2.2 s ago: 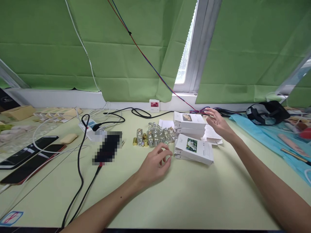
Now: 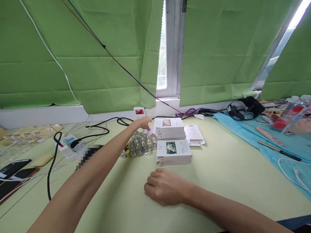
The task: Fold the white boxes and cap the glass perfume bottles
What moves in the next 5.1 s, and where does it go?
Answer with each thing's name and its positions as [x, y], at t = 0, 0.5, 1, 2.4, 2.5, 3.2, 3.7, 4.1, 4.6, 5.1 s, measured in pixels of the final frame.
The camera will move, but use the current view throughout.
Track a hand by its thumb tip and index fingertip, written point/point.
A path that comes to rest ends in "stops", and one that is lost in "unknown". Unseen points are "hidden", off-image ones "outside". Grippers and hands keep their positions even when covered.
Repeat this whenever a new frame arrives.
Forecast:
flat plain white box blank: [151, 130] hidden hidden [136, 141] [141, 156] [145, 158] [146, 157] [143, 154] [148, 158] [156, 166]
right hand: [148, 189]/[153, 191] [146, 191]/[152, 191] [144, 195]/[151, 194] [152, 190]/[158, 192] [157, 187]/[163, 190] [161, 183]/[168, 183] [153, 179]/[164, 180] [158, 165]/[165, 175] [174, 157]/[172, 165] [195, 128]/[199, 126]

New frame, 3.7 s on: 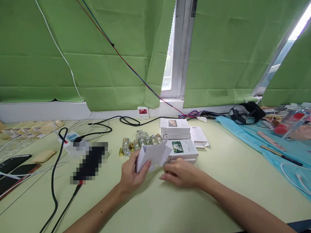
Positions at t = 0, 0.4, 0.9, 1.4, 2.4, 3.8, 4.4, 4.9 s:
flat plain white box blank: [154, 156] [151, 152] [155, 156] [162, 165] [163, 170] [155, 177] [149, 183] [137, 192]
white box with light green flower picture: [199, 137] [199, 137] [199, 137] [199, 137] [197, 135] [195, 134] [196, 130] [199, 120]
left hand: [148, 160]/[145, 153] [145, 154]/[145, 151] [149, 158]/[149, 155] [156, 163]/[158, 155] [160, 167]/[162, 158] [155, 167]/[159, 164] [153, 171]/[156, 167] [153, 166]/[154, 163]
right hand: [161, 178]/[171, 179] [167, 164]/[173, 174] [185, 156]/[182, 164] [200, 129]/[203, 128] [190, 140]/[196, 132] [195, 140]/[198, 130] [201, 138]/[199, 128] [199, 129]/[202, 115]

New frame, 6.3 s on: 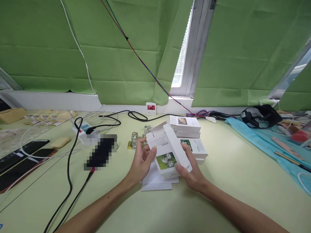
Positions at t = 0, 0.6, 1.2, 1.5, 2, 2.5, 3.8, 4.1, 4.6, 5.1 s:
white box with light green flower picture: [168, 153] [165, 155] [164, 159] [169, 165] [170, 165] [170, 166] [170, 168] [170, 169] [170, 171] [171, 172]
left hand: [157, 148]/[151, 143] [154, 145]/[147, 140] [157, 149]/[149, 142] [162, 159]/[157, 146] [162, 159]/[160, 145] [162, 159]/[164, 148] [161, 157]/[163, 150] [161, 155]/[163, 150] stops
right hand: [176, 165]/[175, 146] [173, 169]/[170, 148] [176, 159]/[180, 140] [179, 154]/[181, 141] [180, 155]/[181, 144] [180, 155]/[179, 146] [180, 154]/[178, 150] [180, 154]/[177, 151] [182, 152]/[176, 150] [182, 152]/[178, 150]

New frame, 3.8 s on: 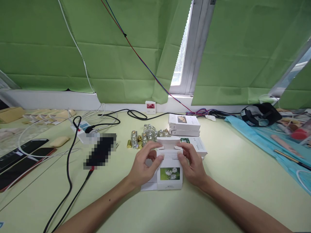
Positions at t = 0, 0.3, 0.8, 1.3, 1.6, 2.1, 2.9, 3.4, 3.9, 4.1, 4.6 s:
white box with light green flower picture: [170, 166] [170, 167] [170, 169] [170, 170] [170, 170] [170, 170] [171, 172] [170, 173] [164, 176] stops
left hand: [161, 156]/[162, 148] [160, 153]/[162, 148] [161, 152]/[161, 148] [161, 153]/[161, 149] [160, 152]/[156, 145] [161, 153]/[160, 142] [162, 156]/[164, 147] [162, 154]/[164, 148] [161, 150]/[163, 149] stops
right hand: [179, 153]/[177, 148] [179, 153]/[176, 149] [181, 151]/[175, 148] [181, 151]/[177, 148] [182, 150]/[178, 148] [181, 150]/[178, 147] [183, 149]/[180, 151] [182, 150]/[179, 153] [179, 152]/[177, 156] [179, 152]/[177, 155] [179, 151]/[178, 150]

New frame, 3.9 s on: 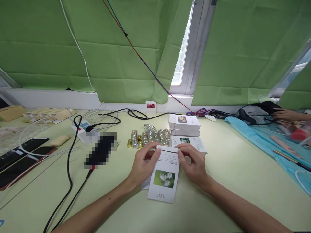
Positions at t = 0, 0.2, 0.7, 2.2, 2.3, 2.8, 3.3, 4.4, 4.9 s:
white box with light green flower picture: [164, 175] [164, 175] [165, 175] [165, 171] [165, 171] [167, 170] stops
right hand: [179, 151]/[177, 156] [179, 151]/[177, 155] [179, 151]/[178, 149] [174, 155]/[176, 143] [172, 157]/[174, 143] [172, 157]/[173, 144] [173, 155]/[174, 143] stops

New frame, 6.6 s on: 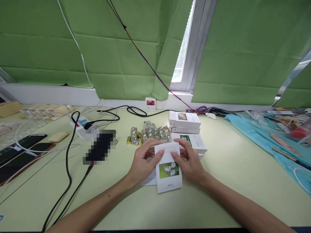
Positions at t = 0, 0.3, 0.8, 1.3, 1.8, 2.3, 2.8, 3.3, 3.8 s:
white box with light green flower picture: [169, 168] [169, 168] [168, 167] [169, 166] [173, 157] [177, 159] [171, 156] [163, 147] [163, 147]
left hand: [162, 151]/[164, 146] [162, 151]/[163, 146] [163, 151]/[163, 144] [162, 149]/[161, 140] [169, 156]/[163, 135] [172, 190]/[175, 148] [172, 182]/[169, 144] [151, 150]/[158, 137] [155, 144]/[160, 139]
right hand: [173, 153]/[172, 143] [172, 154]/[172, 144] [173, 153]/[173, 141] [173, 152]/[173, 142] [180, 143]/[182, 138] [185, 138]/[185, 140] [183, 141]/[179, 136] [171, 162]/[174, 136] [175, 152]/[173, 138]

